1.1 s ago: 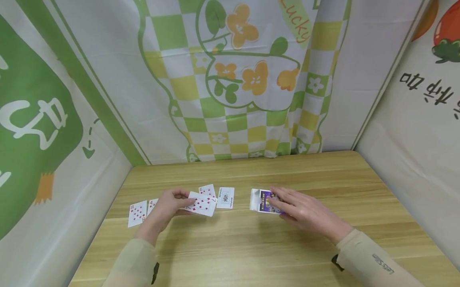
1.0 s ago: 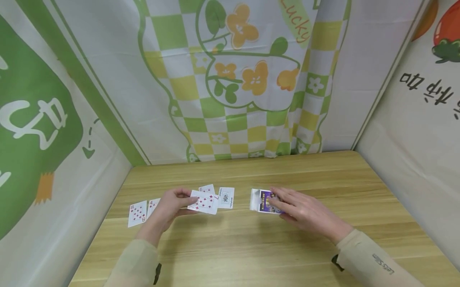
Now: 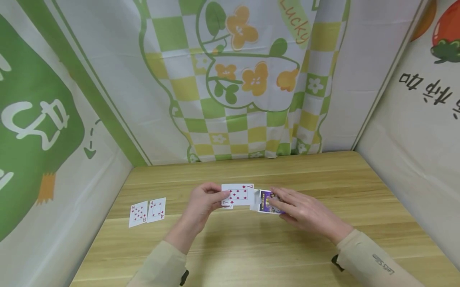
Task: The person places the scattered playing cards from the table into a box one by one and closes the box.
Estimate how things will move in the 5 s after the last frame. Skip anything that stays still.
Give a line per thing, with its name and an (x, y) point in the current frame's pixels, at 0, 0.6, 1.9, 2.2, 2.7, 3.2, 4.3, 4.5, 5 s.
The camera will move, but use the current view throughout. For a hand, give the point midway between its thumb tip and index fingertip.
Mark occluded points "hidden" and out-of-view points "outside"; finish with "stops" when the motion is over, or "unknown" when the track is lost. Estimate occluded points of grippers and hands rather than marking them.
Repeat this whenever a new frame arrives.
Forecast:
seven of diamonds card: (238, 195) (244, 199) (246, 200) (252, 201) (255, 201) (256, 201) hidden hidden hidden
left hand: (221, 192) (227, 197) (232, 194) (235, 196) (240, 197) (242, 195) (250, 208) (247, 206) (226, 193)

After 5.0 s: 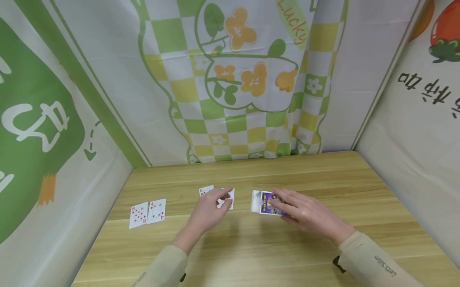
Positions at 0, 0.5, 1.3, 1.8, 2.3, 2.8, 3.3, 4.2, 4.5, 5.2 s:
joker card: (226, 199) (226, 199) (225, 198) (226, 206) (226, 207) (224, 211) (224, 214) (223, 216) (220, 216) (218, 202)
left hand: (226, 194) (222, 193) (227, 202) (224, 207) (223, 209) (222, 207) (221, 211) (221, 210) (215, 204) (206, 194)

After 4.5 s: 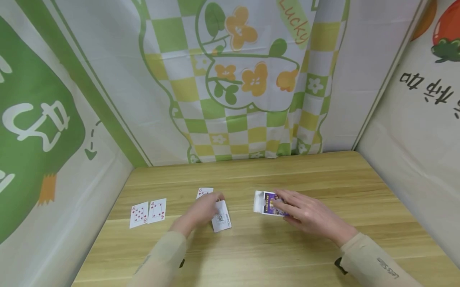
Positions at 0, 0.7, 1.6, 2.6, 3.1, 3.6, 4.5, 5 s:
joker card: (221, 216) (220, 203) (231, 191) (247, 200) (248, 201) (247, 200) (252, 201) (255, 201)
left hand: (215, 204) (206, 194) (213, 189) (230, 195) (231, 196) (229, 196) (236, 194) (239, 194)

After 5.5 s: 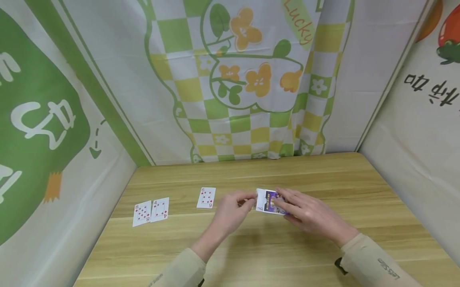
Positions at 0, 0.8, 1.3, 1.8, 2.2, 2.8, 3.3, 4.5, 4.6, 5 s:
six of diamonds card: (206, 198) (206, 198) (206, 198) (206, 198) (208, 198) (206, 201) (204, 209) (200, 208) (200, 208) (203, 203)
left hand: (250, 197) (247, 197) (223, 188) (209, 188) (210, 194) (205, 199) (203, 203) (192, 195) stops

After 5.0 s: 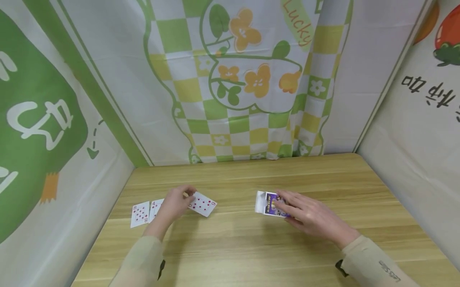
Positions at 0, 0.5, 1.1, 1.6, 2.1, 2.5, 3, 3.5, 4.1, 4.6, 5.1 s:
six of diamonds card: (202, 204) (217, 193) (234, 190) (246, 193) (250, 200) (250, 201) (249, 203) (252, 202) (256, 201) (259, 200) (260, 200)
left hand: (190, 194) (201, 187) (216, 186) (226, 188) (233, 195) (232, 196) (231, 197) (234, 196) (241, 197) (245, 201) (246, 203)

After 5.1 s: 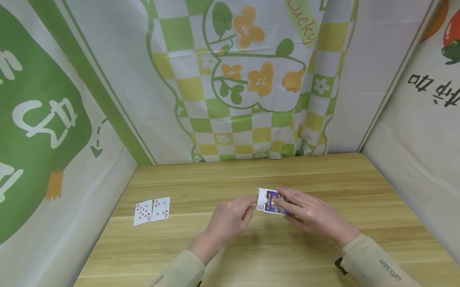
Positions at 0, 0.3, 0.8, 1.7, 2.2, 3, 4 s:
four of hearts card: (161, 209) (161, 209) (161, 209) (161, 209) (162, 209) (164, 209) (168, 220)
left hand: (249, 202) (249, 202) (252, 206) (218, 194) (177, 194) (166, 205) (171, 212)

